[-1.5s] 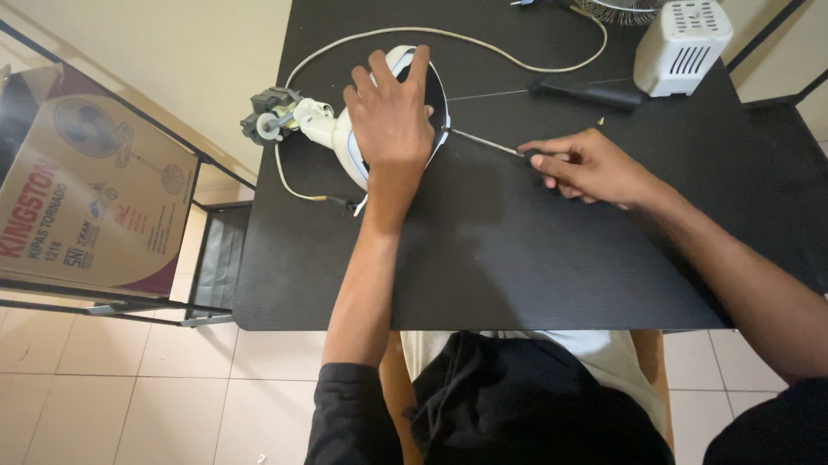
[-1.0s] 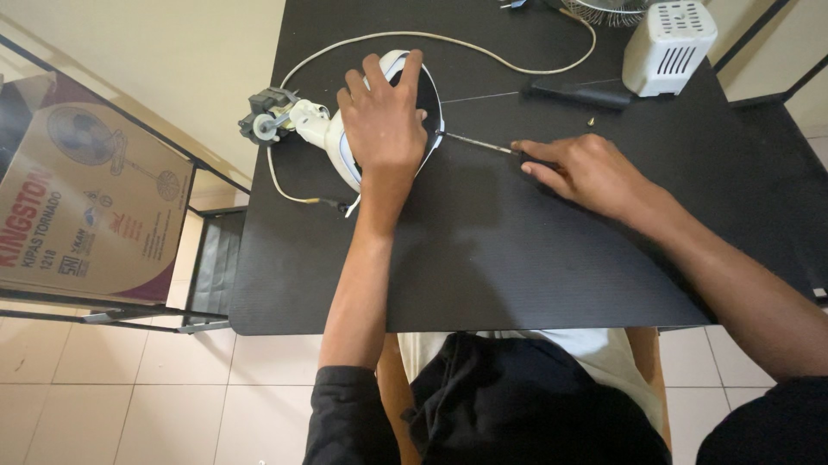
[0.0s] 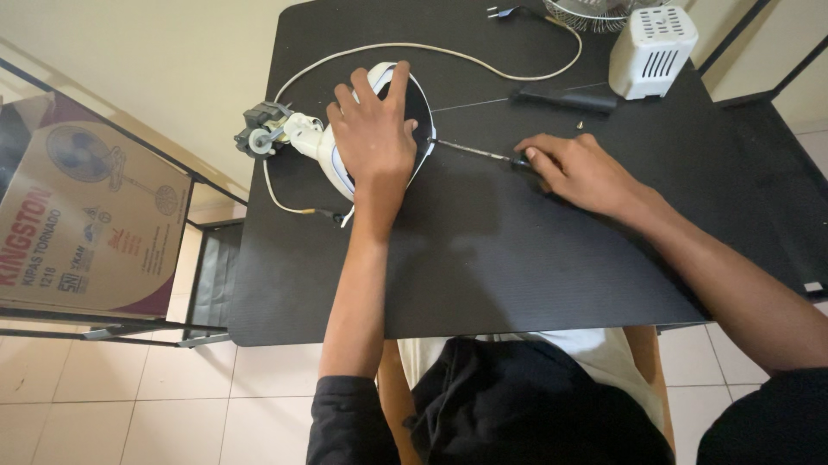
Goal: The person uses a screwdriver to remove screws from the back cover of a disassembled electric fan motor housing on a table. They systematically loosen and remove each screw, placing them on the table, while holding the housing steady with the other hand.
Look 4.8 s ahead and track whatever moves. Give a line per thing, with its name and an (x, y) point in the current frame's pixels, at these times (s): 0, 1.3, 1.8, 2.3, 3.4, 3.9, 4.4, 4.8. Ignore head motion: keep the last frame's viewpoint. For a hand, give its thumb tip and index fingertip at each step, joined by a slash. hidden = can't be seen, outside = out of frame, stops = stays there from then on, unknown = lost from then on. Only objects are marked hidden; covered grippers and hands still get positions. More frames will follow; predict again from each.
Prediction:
white fan body with black base plate, motor and cord: (347, 143) (347, 145) (347, 143) (346, 142) (365, 132) stops
left hand: (407, 124)/(396, 63) (407, 126)/(394, 63) (407, 126)/(394, 62) (405, 124)/(393, 62) (426, 166)/(403, 134) (465, 309)/(445, 268) (473, 291)/(459, 244) (449, 169)/(434, 135)
right hand: (533, 153)/(524, 152) (531, 159)/(540, 143) (528, 168)/(533, 140) (540, 150)/(550, 163) (527, 165)/(530, 124) (526, 160)/(528, 120) (525, 160)/(525, 121) (520, 167)/(521, 127)

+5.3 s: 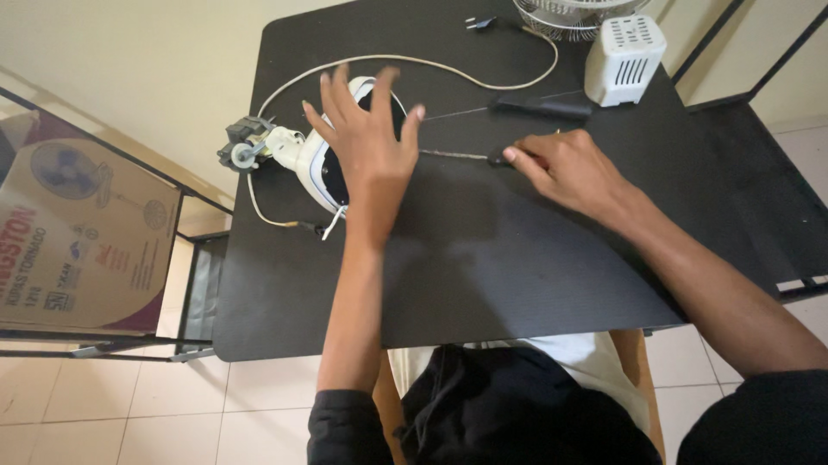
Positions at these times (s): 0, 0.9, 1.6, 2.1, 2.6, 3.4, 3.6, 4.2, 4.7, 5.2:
left hand: (421, 107)/(391, 69) (388, 135)/(401, 97) (405, 133)/(395, 124) (411, 122)/(397, 130) (419, 120)/(399, 135) (414, 123)/(363, 68) (417, 124)/(361, 75) (393, 130)/(367, 74) stops
right hand: (512, 161)/(520, 160) (525, 153)/(522, 143) (528, 172)/(515, 133) (518, 168)/(518, 147) (521, 183)/(537, 158) (515, 191)/(523, 152) (515, 180)/(527, 152) (512, 174)/(525, 152) (520, 183)/(514, 153) (515, 175)/(523, 156)

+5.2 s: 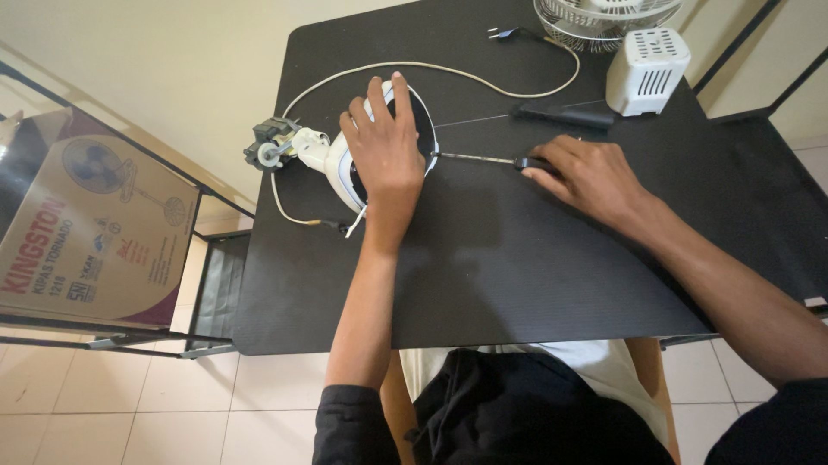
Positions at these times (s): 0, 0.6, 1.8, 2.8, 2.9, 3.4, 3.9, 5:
right hand: (531, 178)/(540, 159) (526, 182)/(540, 159) (522, 176)/(537, 158) (512, 183)/(533, 170) (512, 186)/(535, 175) (514, 187)/(522, 161) (509, 189)/(519, 163) (554, 139)/(530, 151)

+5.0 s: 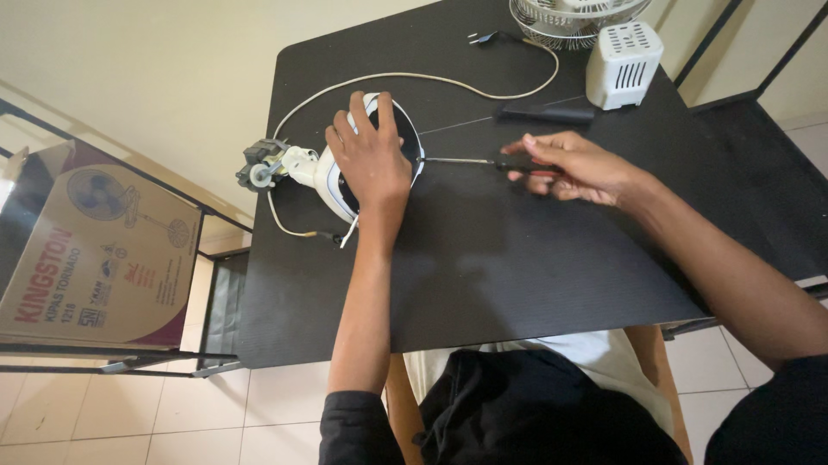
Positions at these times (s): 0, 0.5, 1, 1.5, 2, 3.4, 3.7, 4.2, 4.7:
right hand: (531, 140)/(511, 152) (509, 182)/(509, 161) (506, 190)/(501, 156) (507, 181)/(510, 153) (507, 172)/(511, 163) (492, 173)/(519, 167) (492, 173)/(515, 164) (492, 173)/(508, 166) (490, 186)/(509, 159)

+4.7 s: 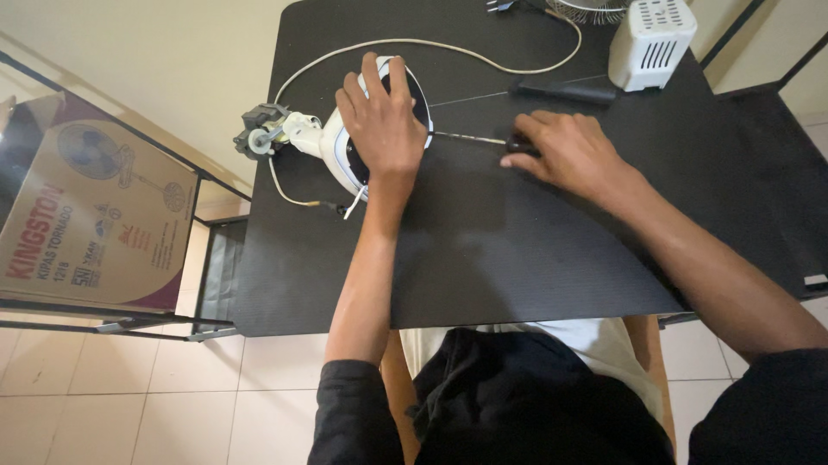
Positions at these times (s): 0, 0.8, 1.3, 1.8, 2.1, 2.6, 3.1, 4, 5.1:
screwdriver with black and red handle: (497, 142) (486, 149) (485, 153) (482, 155) (479, 156) (482, 159) (538, 155) (563, 151) (556, 135)
white fan body with black base plate, motor and cord: (347, 137) (338, 122) (329, 123) (321, 127) (313, 130) (328, 125) (376, 142) (400, 130) (398, 126)
left hand: (401, 103)/(390, 62) (396, 92)/(400, 64) (395, 88)/(387, 65) (388, 93)/(374, 56) (352, 84)/(339, 59) (357, 112)/(324, 78) (410, 129)/(383, 98) (444, 117)/(469, 54) (460, 102)/(470, 85)
right hand: (502, 165)/(524, 138) (486, 170)/(507, 153) (482, 173)/(503, 154) (482, 176)/(502, 154) (481, 177)/(501, 155) (483, 180)/(501, 157) (544, 172)/(559, 146) (574, 163)/(578, 155) (568, 154)/(574, 131)

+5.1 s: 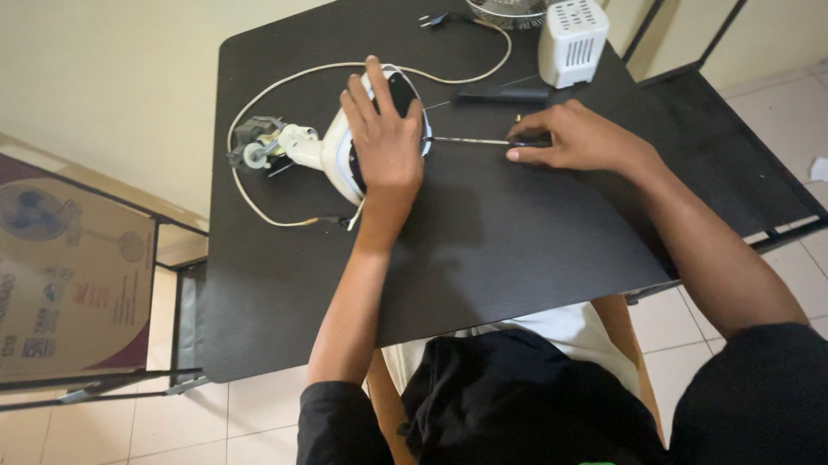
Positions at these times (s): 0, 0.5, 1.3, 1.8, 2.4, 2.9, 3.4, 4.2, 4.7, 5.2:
right hand: (512, 159)/(516, 136) (517, 148)/(513, 153) (516, 155)/(517, 127) (529, 109)/(555, 149) (529, 135)/(536, 125) (524, 124)/(541, 144) (523, 143)/(537, 122) (527, 130)/(528, 86) (526, 117)/(526, 111) (527, 121)/(526, 111)

